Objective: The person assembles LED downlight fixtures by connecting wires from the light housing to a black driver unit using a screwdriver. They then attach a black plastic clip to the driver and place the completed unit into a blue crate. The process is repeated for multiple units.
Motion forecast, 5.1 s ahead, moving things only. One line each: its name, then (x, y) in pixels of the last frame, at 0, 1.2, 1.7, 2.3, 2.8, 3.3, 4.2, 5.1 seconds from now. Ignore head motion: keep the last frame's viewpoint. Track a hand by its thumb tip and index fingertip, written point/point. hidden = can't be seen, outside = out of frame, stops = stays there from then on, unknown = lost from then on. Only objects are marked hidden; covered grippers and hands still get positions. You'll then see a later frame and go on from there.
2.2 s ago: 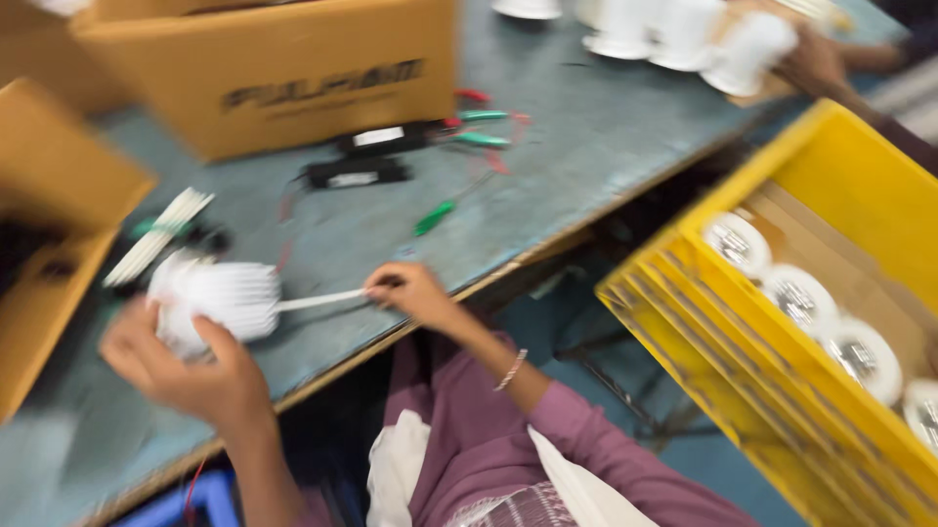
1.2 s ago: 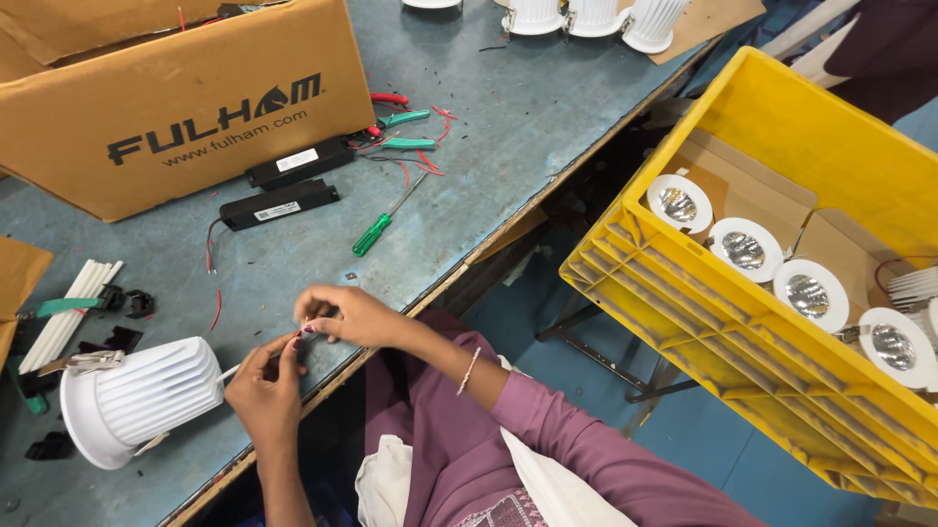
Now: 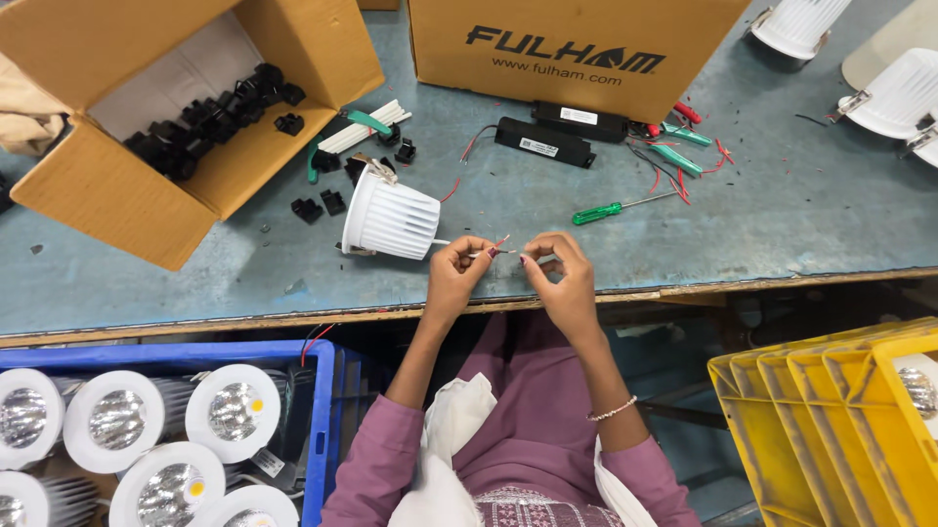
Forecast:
white finned LED downlight with cable: (391, 218) (396, 200) stops
right hand: (522, 261)/(525, 251) (514, 266)/(517, 254) (521, 264)/(523, 269) (519, 265)/(517, 255) (518, 267)/(520, 270) (533, 262)/(536, 262) (515, 264)/(517, 261) (514, 265)/(512, 255)

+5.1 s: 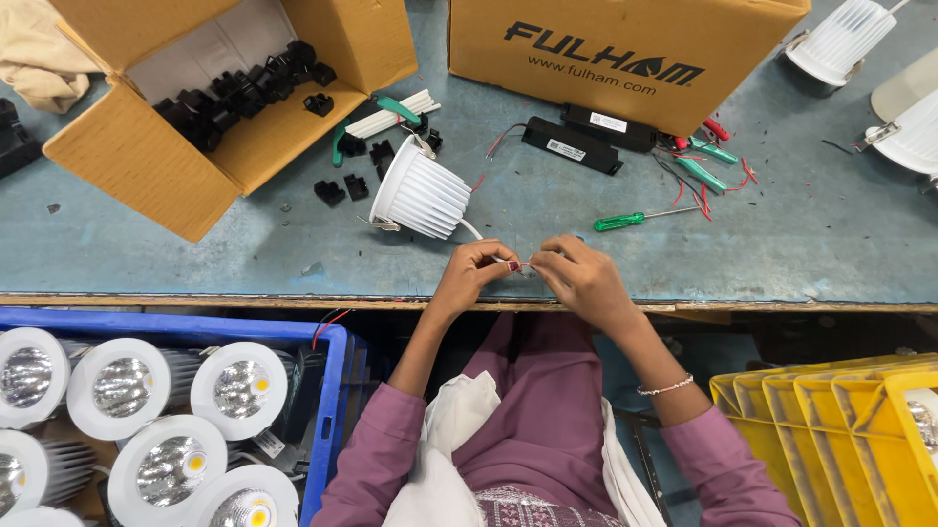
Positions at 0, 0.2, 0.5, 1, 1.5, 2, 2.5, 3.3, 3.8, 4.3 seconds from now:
white finned LED downlight with cable: (422, 193) (422, 191) (423, 193) (423, 192) (427, 182) (431, 173) (423, 184) (429, 212) stops
black LED driver unit: (572, 146) (572, 146) (572, 146) (566, 145) (547, 222) (560, 226) (559, 267) (569, 268) stops
green-handled screwdriver: (639, 217) (639, 217) (639, 217) (639, 217) (639, 217) (639, 217) (639, 217) (711, 220) (628, 242) (620, 242)
left hand: (513, 266)/(515, 269) (514, 266)/(514, 269) (516, 265)/(516, 266) (518, 257)/(521, 254) (509, 248)/(507, 243) (510, 243)/(506, 237) (507, 253)/(506, 243) (517, 274)/(512, 265) stops
right hand: (535, 269)/(534, 259) (536, 272)/(538, 266) (540, 252)/(548, 258) (538, 152)/(541, 117) (592, 259)/(572, 235) (586, 251)/(570, 213) (581, 274)/(564, 244) (788, 184)/(727, 233) (667, 208)/(639, 254) (656, 210)/(630, 255)

